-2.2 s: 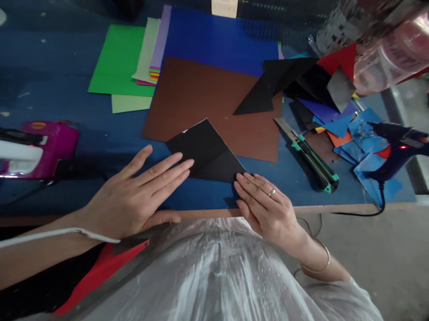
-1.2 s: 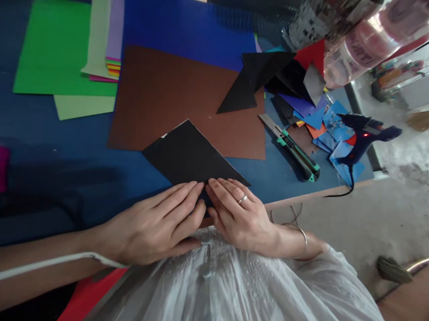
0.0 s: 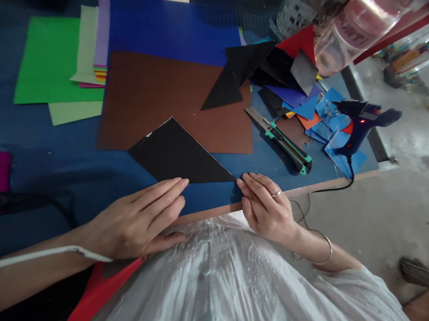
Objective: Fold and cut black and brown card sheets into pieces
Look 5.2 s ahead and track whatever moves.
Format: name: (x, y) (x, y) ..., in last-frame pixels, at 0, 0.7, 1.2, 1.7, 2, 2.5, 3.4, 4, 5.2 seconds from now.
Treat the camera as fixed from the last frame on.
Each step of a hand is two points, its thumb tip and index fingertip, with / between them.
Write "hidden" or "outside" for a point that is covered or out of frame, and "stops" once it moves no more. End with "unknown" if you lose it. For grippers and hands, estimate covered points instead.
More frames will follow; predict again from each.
folded black card sheet with a white-nicked edge: (177, 155) (178, 155) (178, 156) (180, 158) (180, 159) (178, 159) (169, 153) (170, 152) (174, 152)
left hand: (184, 224)/(184, 203) (186, 227)/(188, 200) (185, 225)/(184, 201) (169, 227)/(167, 206) (166, 226)/(163, 206) (186, 215)/(188, 190) (185, 216)/(191, 190) (185, 216)/(191, 185) (185, 216)/(194, 185)
right hand: (244, 197)/(235, 181) (181, 216)/(181, 188) (219, 204)/(216, 183) (229, 201)/(224, 184) (230, 200)/(223, 185) (216, 200)/(209, 179) (200, 179)/(207, 176) (211, 180)/(229, 185) (244, 175)/(258, 181)

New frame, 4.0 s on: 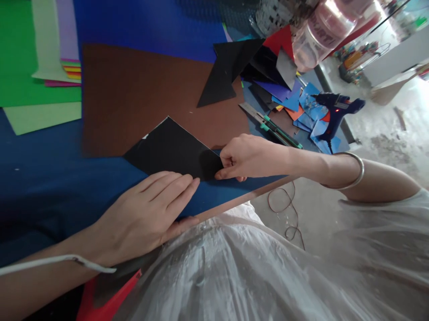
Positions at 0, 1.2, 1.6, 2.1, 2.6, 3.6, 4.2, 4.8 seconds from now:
folded black card sheet with a white-nicked edge: (173, 152) (177, 151) (180, 154) (186, 152) (187, 154) (184, 158) (190, 155) (192, 157)
left hand: (198, 215)/(199, 183) (197, 215)/(201, 183) (193, 212)/(198, 182) (214, 206)/(213, 182) (186, 201)/(194, 187) (155, 208)/(169, 196) (208, 182)/(185, 205) (194, 188)/(166, 206)
right hand: (217, 176)/(235, 178) (247, 167)/(262, 171) (227, 197)/(216, 185) (226, 194)/(216, 182) (229, 193)/(216, 185) (226, 195)/(216, 185) (227, 195)/(217, 183) (228, 195)/(216, 182)

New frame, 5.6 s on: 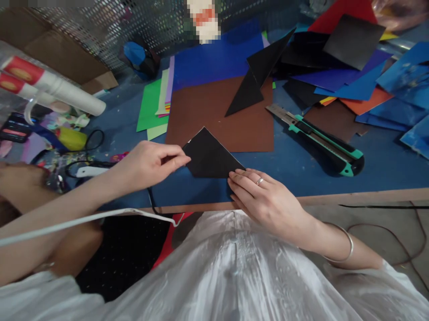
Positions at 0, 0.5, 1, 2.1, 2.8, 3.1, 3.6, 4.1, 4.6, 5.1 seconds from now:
folded black card sheet with a white-nicked edge: (210, 156) (201, 154) (195, 152) (200, 152) (200, 153) (201, 155) (198, 154) (189, 136) (174, 146) (193, 172)
left hand: (191, 159)/(182, 168) (196, 195)/(204, 182) (200, 203)/(202, 187) (202, 203)/(204, 187) (201, 201)/(203, 188) (200, 200)/(203, 190) (194, 199)/(200, 189) (169, 147)/(170, 137) (167, 151)/(184, 145) (180, 157)/(184, 141)
right hand: (234, 194)/(228, 182) (225, 184)/(227, 184) (215, 172)/(212, 173) (241, 174)/(241, 178) (262, 176)/(261, 180) (244, 167)/(240, 165) (216, 163)/(211, 140) (196, 139)/(202, 131) (212, 122)/(187, 109) (198, 158)/(196, 164)

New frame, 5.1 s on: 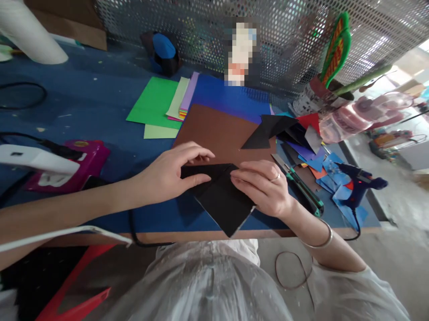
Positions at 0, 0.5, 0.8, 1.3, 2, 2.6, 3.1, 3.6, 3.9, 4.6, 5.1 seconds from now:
folded black card sheet with a white-nicked edge: (224, 194) (226, 177) (211, 186) (211, 180) (212, 193) (213, 178) (218, 176) (229, 178) (234, 195) (232, 192) (231, 180)
left hand: (211, 175)/(213, 160) (187, 138)/(181, 139) (210, 164)/(211, 153) (211, 166)/(210, 159) (211, 178)/(207, 175) (215, 178)/(215, 186) (204, 190)/(223, 153) (203, 197)/(216, 184) (208, 214)/(222, 204) (206, 204)/(210, 209) (207, 206)/(214, 209)
right hand: (240, 183)/(230, 187) (245, 173)/(239, 179) (234, 189)/(228, 193) (240, 190)/(225, 184) (239, 189)/(231, 186) (229, 183)/(238, 180) (237, 176)/(236, 172) (240, 182)/(251, 181) (249, 195)/(249, 196) (248, 192)/(242, 194) (236, 186)/(246, 188)

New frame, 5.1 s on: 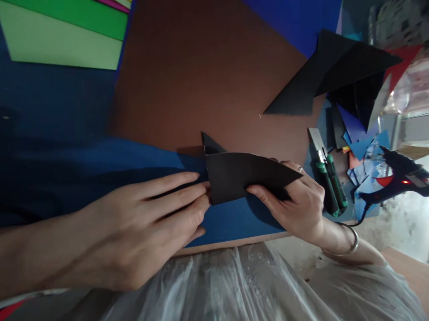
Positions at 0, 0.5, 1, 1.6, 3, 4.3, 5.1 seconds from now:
folded black card sheet with a white-nicked edge: (240, 174) (236, 171) (238, 168) (237, 167) (236, 168) (236, 194) (221, 170)
left hand: (200, 227)/(210, 218) (192, 224)/(209, 218) (210, 234)/(230, 215) (216, 237)/(234, 210) (217, 243)/(227, 206) (187, 210)/(233, 209) (196, 188)/(214, 131)
right hand: (247, 184)/(261, 186) (246, 178)/(262, 186) (246, 178)/(260, 183) (243, 180)/(266, 155) (260, 183)/(266, 150) (220, 230)/(226, 160) (260, 178)/(259, 165)

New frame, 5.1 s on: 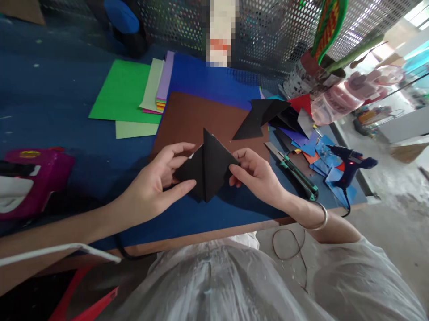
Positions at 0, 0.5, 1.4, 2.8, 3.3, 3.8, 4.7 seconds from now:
folded black card sheet with a white-nicked edge: (206, 167) (208, 177) (218, 186) (220, 169) (215, 162) (217, 169) (216, 198)
left hand: (194, 178)/(199, 149) (200, 197)/(202, 199) (191, 205)/(203, 208) (203, 189)/(202, 186) (196, 182)/(193, 179) (194, 176)/(192, 178) (189, 194)/(203, 199)
right hand: (226, 165)/(230, 164) (224, 175)/(228, 157) (250, 189)/(236, 199) (237, 191)/(229, 199) (256, 180)/(245, 165) (216, 187)/(211, 173) (230, 183)/(225, 189)

